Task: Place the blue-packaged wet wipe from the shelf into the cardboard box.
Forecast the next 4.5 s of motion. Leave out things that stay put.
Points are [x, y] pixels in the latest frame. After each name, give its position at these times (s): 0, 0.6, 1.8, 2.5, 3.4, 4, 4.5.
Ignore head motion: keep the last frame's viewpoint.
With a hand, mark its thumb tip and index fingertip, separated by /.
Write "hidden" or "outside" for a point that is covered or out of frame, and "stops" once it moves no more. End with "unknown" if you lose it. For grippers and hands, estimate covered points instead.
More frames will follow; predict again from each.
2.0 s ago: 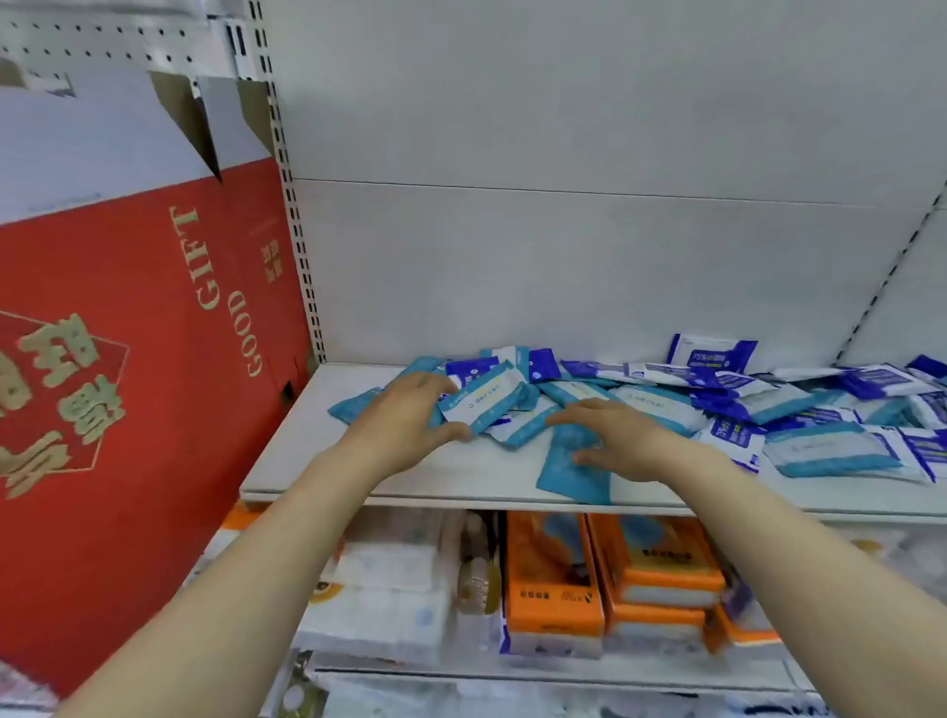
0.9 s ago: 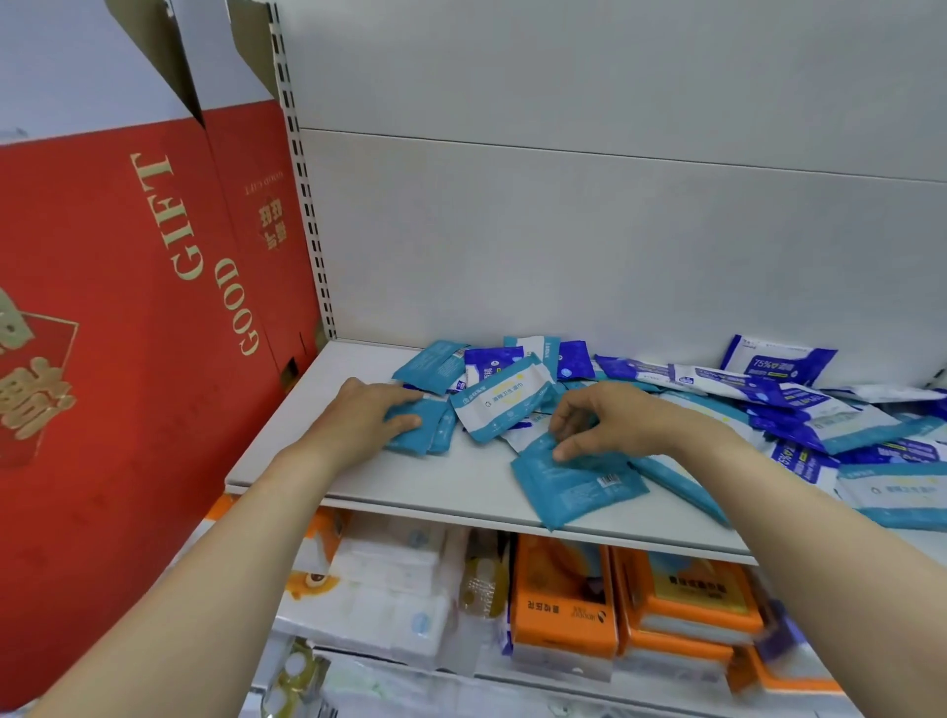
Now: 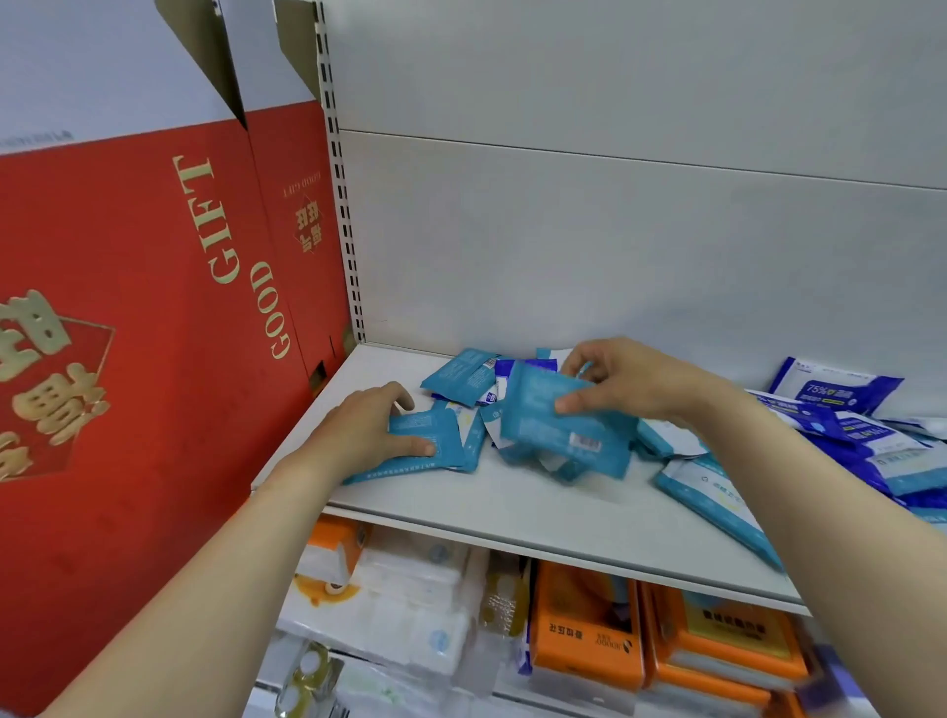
teal wet wipe packs: [414, 443] [397, 453] [462, 367] outside outside outside outside
teal wet wipe packs with barcode: [568, 420] [529, 404] [556, 377] outside hidden outside outside
left hand: [437, 449]/[414, 408] [418, 460]/[395, 426] [475, 377]/[444, 362] outside/[866, 488] outside outside outside
right hand: [552, 411]/[563, 388] [529, 421]/[536, 404] [568, 387]/[594, 374] outside unknown

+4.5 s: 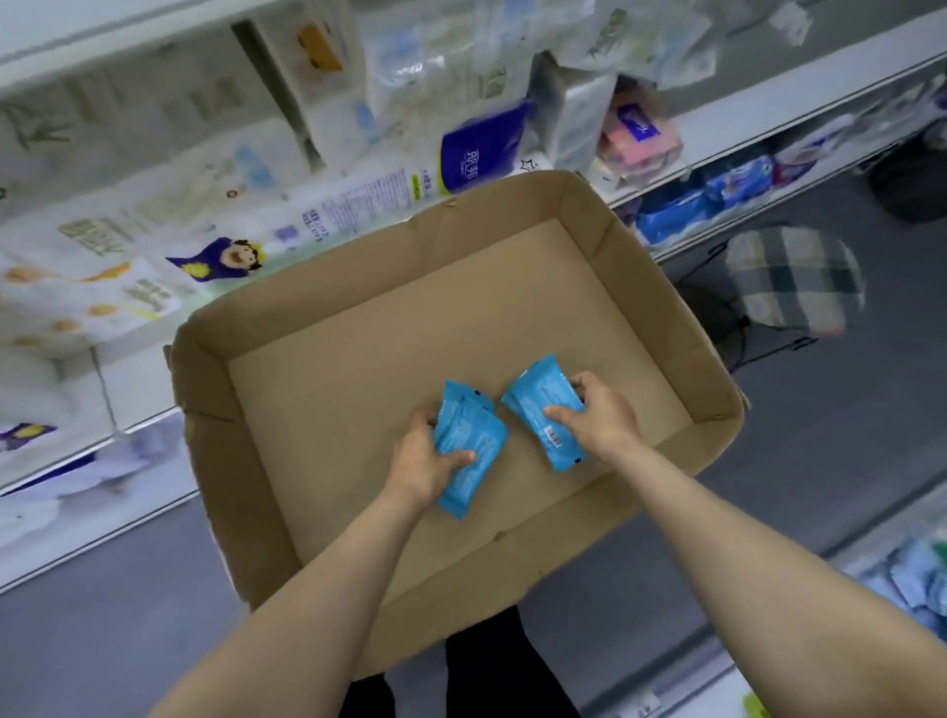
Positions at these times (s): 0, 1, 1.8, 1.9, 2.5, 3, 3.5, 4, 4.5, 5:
teal wet wipe packs: [468, 446] [454, 506] stops
left hand: [476, 457]/[444, 423] outside unknown
right hand: [545, 409]/[563, 393] [19, 476]/outside unknown

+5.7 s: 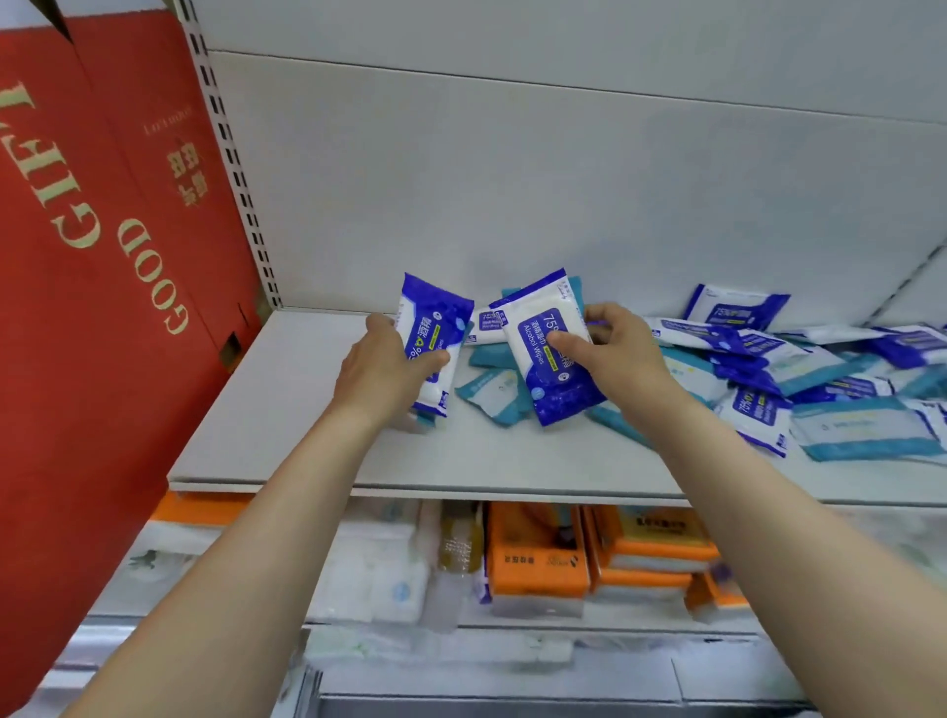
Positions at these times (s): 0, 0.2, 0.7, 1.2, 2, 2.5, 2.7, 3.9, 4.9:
blue and teal wet wipe packs: [432, 343] [535, 347] outside outside outside outside outside hidden hidden
blue and teal 75% alcohol wipe packs: [549, 348] [646, 362] outside outside outside outside outside hidden hidden
blue-white and teal wet wipe packs: [493, 321] [493, 321] [493, 321] [493, 321] [493, 321] [493, 321] [493, 321] [493, 321] [519, 322]
left hand: [447, 350]/[400, 337] [540, 343]/[500, 327] outside outside outside outside outside outside [529, 333]/[513, 307]
right hand: [549, 331]/[573, 316] [654, 342]/[680, 325] outside outside outside outside outside outside [611, 331]/[601, 328]

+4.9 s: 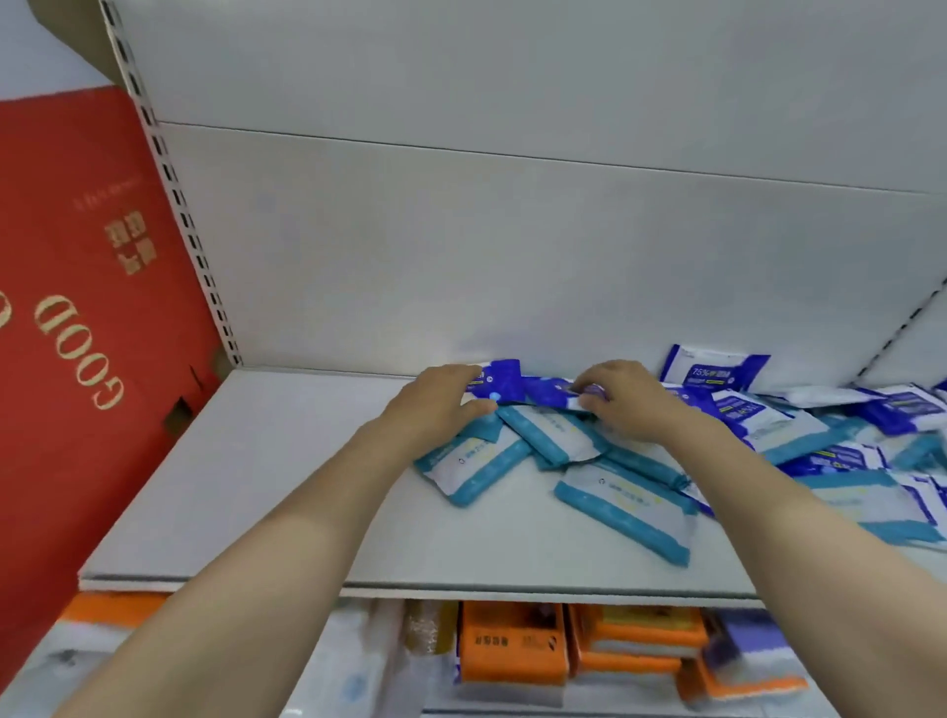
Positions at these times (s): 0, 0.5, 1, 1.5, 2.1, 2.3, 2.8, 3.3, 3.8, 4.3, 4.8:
blue-white and teal wet wipe packs: [488, 382] [463, 402] [468, 405] [482, 403] [490, 404] [503, 399] outside outside outside outside outside
blue-white 75% alcohol wipe packs: [555, 394] [555, 403] [562, 408] [579, 378] [584, 403] [608, 406] outside outside outside outside outside
left hand: [492, 401]/[479, 370] [468, 398]/[463, 373] [478, 399]/[453, 393] [480, 386]/[461, 393] [503, 410]/[470, 379] [510, 408]/[479, 370] [933, 630]/[898, 550] outside outside outside outside
right hand: [583, 396]/[573, 390] [558, 391]/[561, 388] [545, 404]/[563, 393] [558, 368]/[586, 349] [579, 418]/[603, 377] [603, 422]/[633, 380] outside outside outside outside outside

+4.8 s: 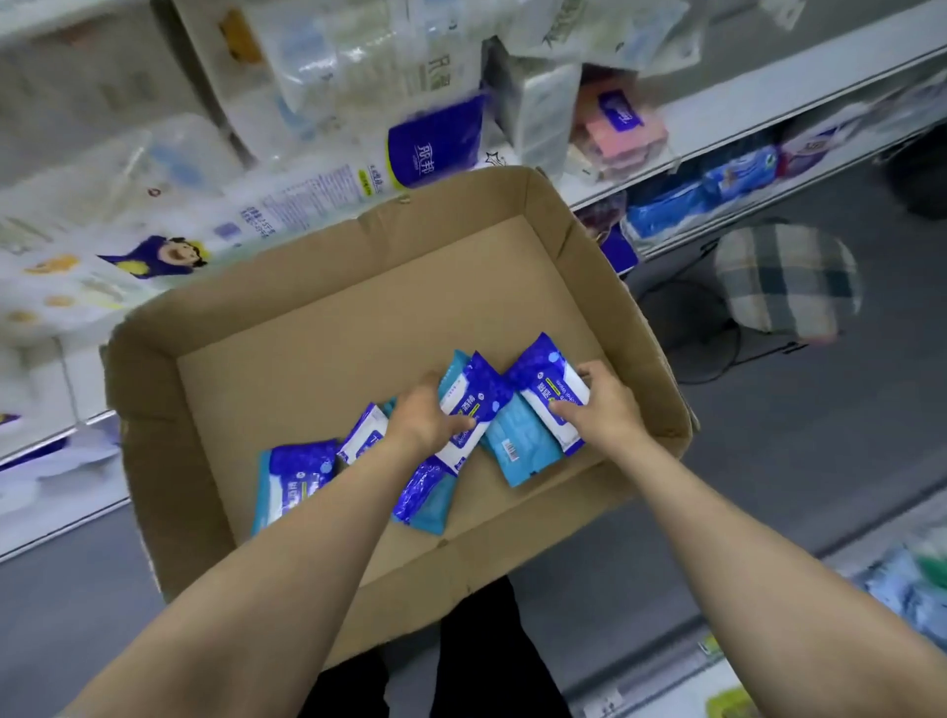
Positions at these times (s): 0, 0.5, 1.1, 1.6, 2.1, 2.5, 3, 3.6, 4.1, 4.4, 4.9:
blue-white and teal wet wipe packs: [468, 409] [450, 399] stops
left hand: [473, 420]/[449, 390] [415, 410]/[378, 364] outside unknown
right hand: [553, 403]/[573, 379] [513, 387]/[532, 355] outside unknown

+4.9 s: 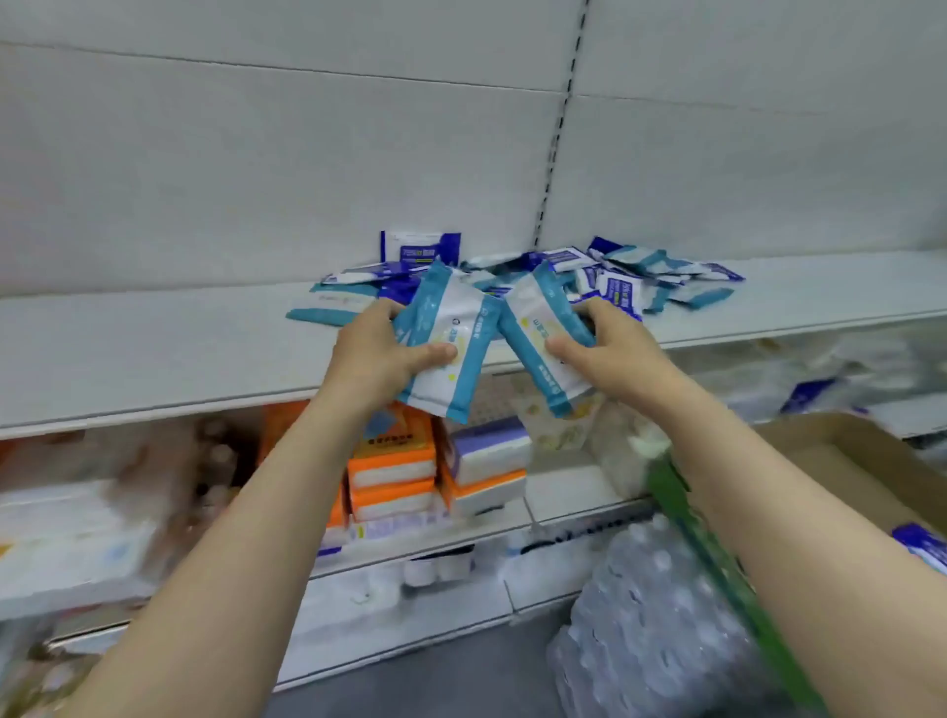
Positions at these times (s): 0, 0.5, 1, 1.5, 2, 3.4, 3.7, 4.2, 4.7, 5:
teal and white wet wipe packs: [448, 342] [852, 483] [893, 530] [856, 617] [856, 641] hidden hidden hidden hidden hidden
teal and white wet wipe packs: [549, 339] [921, 499] outside [923, 577] [904, 591] hidden hidden hidden hidden hidden
blue-white alcohol wipe pack: [363, 274] [363, 274] [363, 274] [363, 274] [363, 274] [363, 274] [363, 274] [373, 271] [356, 286] [336, 278]
left hand: [459, 348]/[421, 323] [847, 488]/[792, 450] [899, 538]/[858, 506] [877, 620]/[839, 589] [874, 637]/[832, 603] [453, 349]/[421, 301] [377, 282]/[350, 251] [373, 275]/[365, 271] [367, 278]/[346, 266] [356, 273]/[331, 256]
right hand: [546, 336]/[560, 317] [937, 507]/outside outside [942, 575]/[940, 565] [924, 584]/[916, 578] [526, 315]/[505, 274] [427, 262]/[417, 243] [408, 286]/[406, 277] [408, 270]/[423, 256] [408, 253]/[427, 247]

